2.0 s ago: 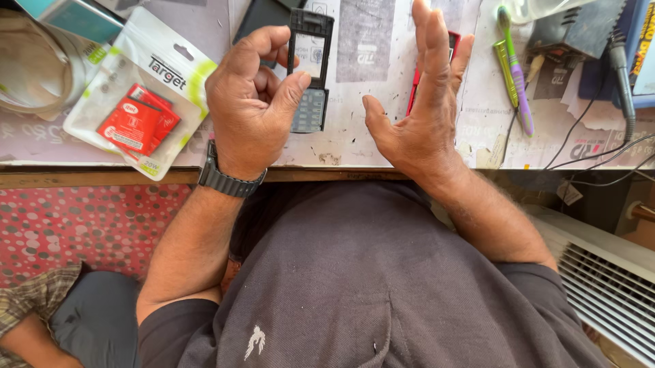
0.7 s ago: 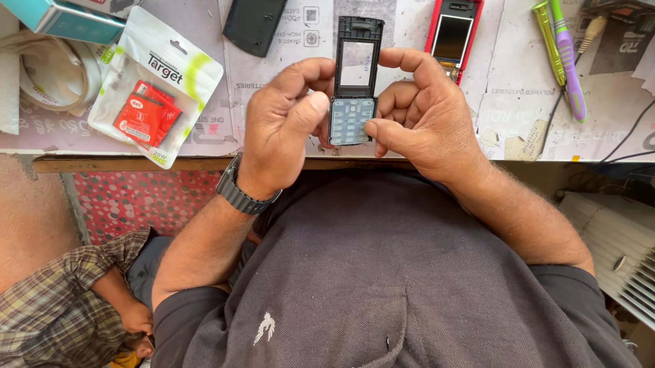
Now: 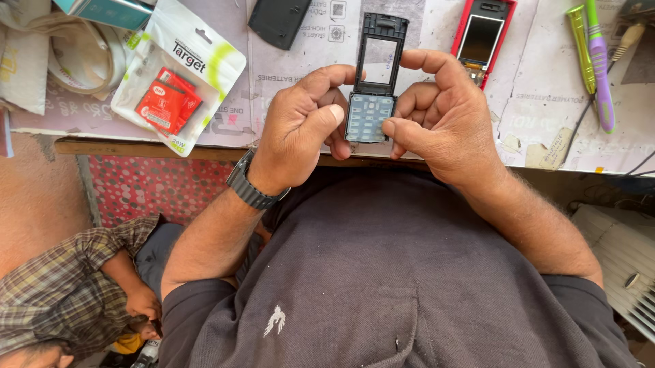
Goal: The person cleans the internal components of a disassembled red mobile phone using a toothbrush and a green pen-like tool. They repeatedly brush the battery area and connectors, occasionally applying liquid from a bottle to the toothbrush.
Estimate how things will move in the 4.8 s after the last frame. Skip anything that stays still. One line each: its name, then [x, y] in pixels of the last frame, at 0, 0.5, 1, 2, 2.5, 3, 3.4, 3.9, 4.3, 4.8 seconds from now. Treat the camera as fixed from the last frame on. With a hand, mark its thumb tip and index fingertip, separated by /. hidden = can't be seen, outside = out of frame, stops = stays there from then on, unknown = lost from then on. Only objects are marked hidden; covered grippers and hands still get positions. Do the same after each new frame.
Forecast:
black phone front cover with keypad: [376, 82] [370, 86] [340, 64] [368, 138] [366, 132] [401, 96] [399, 99] [403, 93] [404, 88] [403, 86]
left hand: [333, 109]/[359, 77] [352, 111]/[354, 73] [329, 92]/[325, 52] [345, 161]/[353, 126] [343, 154]/[351, 120] [352, 121]/[373, 95] [352, 119]/[374, 96] [342, 115]/[369, 96] [337, 123]/[367, 94] [354, 136]/[372, 100]
right hand: [387, 120]/[400, 57] [380, 126]/[394, 65] [428, 100]/[498, 36] [413, 103]/[394, 94] [411, 97]/[395, 86] [449, 60]/[438, 53] [449, 62]/[441, 48] [451, 54]/[442, 47] [454, 51]/[449, 46] [455, 50]/[449, 45]

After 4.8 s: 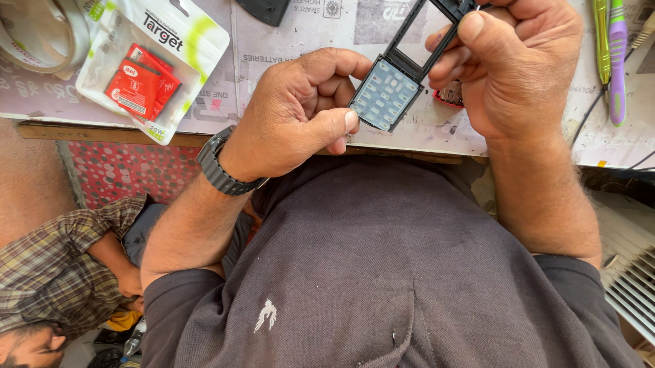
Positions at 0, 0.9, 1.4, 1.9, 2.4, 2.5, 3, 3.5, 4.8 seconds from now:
black phone front cover with keypad: [409, 57] [403, 60] outside stops
red mobile phone body: [450, 94] [450, 94] [450, 94] outside outside outside outside outside outside
left hand: [352, 115]/[373, 73] [383, 80]/[381, 46] [339, 23]/outside [454, 18]/outside outside outside outside [473, 11]/outside [457, 25]/outside
right hand: [473, 14]/[466, 9] [451, 21]/[451, 3] [481, 86]/outside [465, 61]/outside [500, 36]/outside [514, 34]/outside [514, 46]/outside [505, 35]/outside [503, 21]/[562, 6]

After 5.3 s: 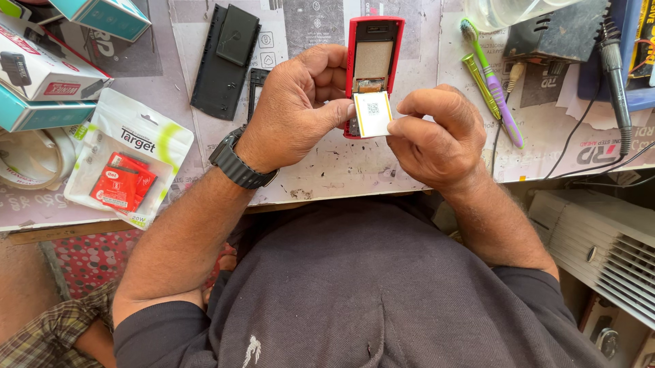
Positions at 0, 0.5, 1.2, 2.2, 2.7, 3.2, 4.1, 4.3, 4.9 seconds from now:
red mobile phone body: [372, 78] [370, 78] [367, 77] [380, 92] [377, 94] [375, 96] [372, 100] [367, 101] [362, 84]
left hand: [355, 104]/[363, 58] [353, 103]/[361, 57] [346, 103]/[358, 57] [354, 118]/[374, 74] [342, 116]/[373, 72] [355, 119]/[372, 75] [379, 116]/[394, 87] [370, 106]/[384, 92] [354, 86]/[375, 72]
right hand: [384, 115]/[396, 122] [385, 113]/[394, 121] [378, 123]/[393, 126] [408, 93]/[404, 63] [401, 96]/[401, 57] [398, 100]/[404, 42] [397, 103]/[410, 48] [434, 91]/[449, 59] [506, 119]/[514, 109]

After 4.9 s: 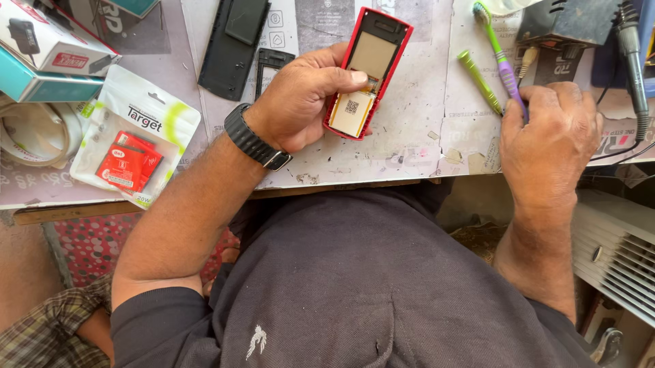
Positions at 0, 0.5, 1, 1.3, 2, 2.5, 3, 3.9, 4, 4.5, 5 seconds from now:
red mobile phone body: [367, 74] [371, 88] [355, 89] [352, 92] [354, 93] [353, 92] [356, 91] [352, 84] stops
green and purple toothbrush: [505, 65] [464, 119] [454, 117] [491, 95] [413, 123] [418, 128] [402, 121] [484, 73] stops
green pen-like screwdriver: [481, 83] [438, 127] [456, 97] [509, 73] stops
left hand: [359, 75]/[381, 62] [366, 111]/[388, 79] [351, 110]/[368, 80] [348, 114]/[365, 79] [348, 114]/[367, 82] [349, 114]/[365, 79] [351, 111]/[366, 73] [342, 102]/[363, 63] [337, 99]/[362, 59] [333, 106]/[362, 58] [332, 107]/[365, 59]
right hand: [515, 114]/[524, 103] [469, 135]/[478, 108] [469, 103]/[475, 94] [478, 103]/[479, 93] [426, 132]/[415, 119] [433, 131]/[418, 118] [422, 133]/[411, 118] [415, 120]/[428, 109] [397, 129]/[410, 118] [392, 107]/[401, 101] [389, 108]/[397, 103]

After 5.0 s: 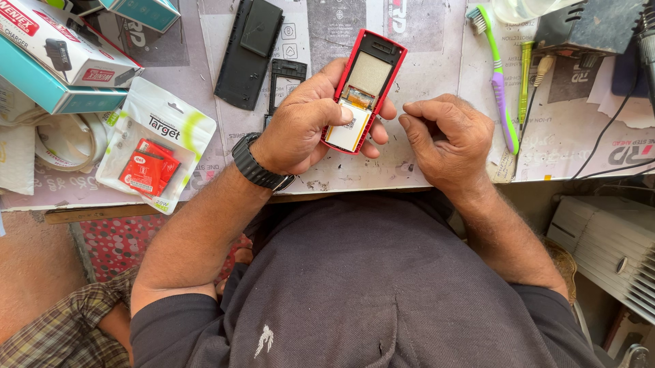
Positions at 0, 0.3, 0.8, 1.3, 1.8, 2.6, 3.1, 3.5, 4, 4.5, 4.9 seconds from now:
red mobile phone body: [363, 92] [365, 93] [366, 93] [365, 94] [364, 92] [365, 105] [378, 105] [380, 103] [375, 100] [373, 98] [368, 100]
left hand: [345, 113]/[379, 65] [348, 112]/[380, 66] [349, 112]/[379, 67] [348, 107]/[378, 67] [349, 95]/[377, 67] [352, 105]/[382, 87] [369, 109]/[388, 96] [372, 106]/[388, 97] [362, 107]/[382, 87] [348, 100]/[377, 74] [350, 107]/[379, 75]
right hand: [402, 114]/[410, 109] [401, 112]/[409, 109] [402, 112]/[410, 109] [402, 114]/[409, 108] [402, 114]/[409, 108] [412, 106]/[427, 92] [408, 104]/[426, 81] [403, 108]/[418, 82] [394, 126]/[418, 98] [354, 152]/[370, 120] [359, 150]/[368, 127]

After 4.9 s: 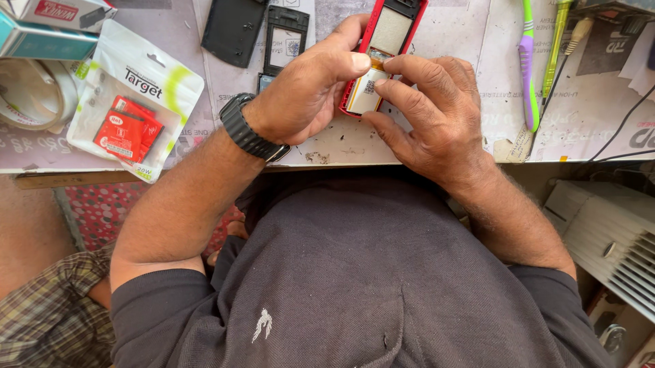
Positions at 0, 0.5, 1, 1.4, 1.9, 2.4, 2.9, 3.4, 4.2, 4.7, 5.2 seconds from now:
red mobile phone body: [382, 53] [381, 51] [385, 45] [386, 63] [386, 66] [391, 71] [386, 67] stops
left hand: [361, 59]/[396, 24] [355, 51]/[396, 23] [357, 48]/[403, 14] [369, 80]/[405, 33] [380, 83]/[399, 27] [371, 116]/[373, 59] [375, 110]/[374, 66] [372, 108]/[373, 64] [366, 108]/[372, 69] stops
right hand: [366, 115]/[380, 85] [389, 98]/[417, 78] [423, 74]/[450, 68] [432, 70]/[458, 51] [436, 51]/[450, 31] [441, 45]/[448, 33] [430, 51]/[444, 42] [427, 54]/[444, 46] [432, 55]/[444, 47] stops

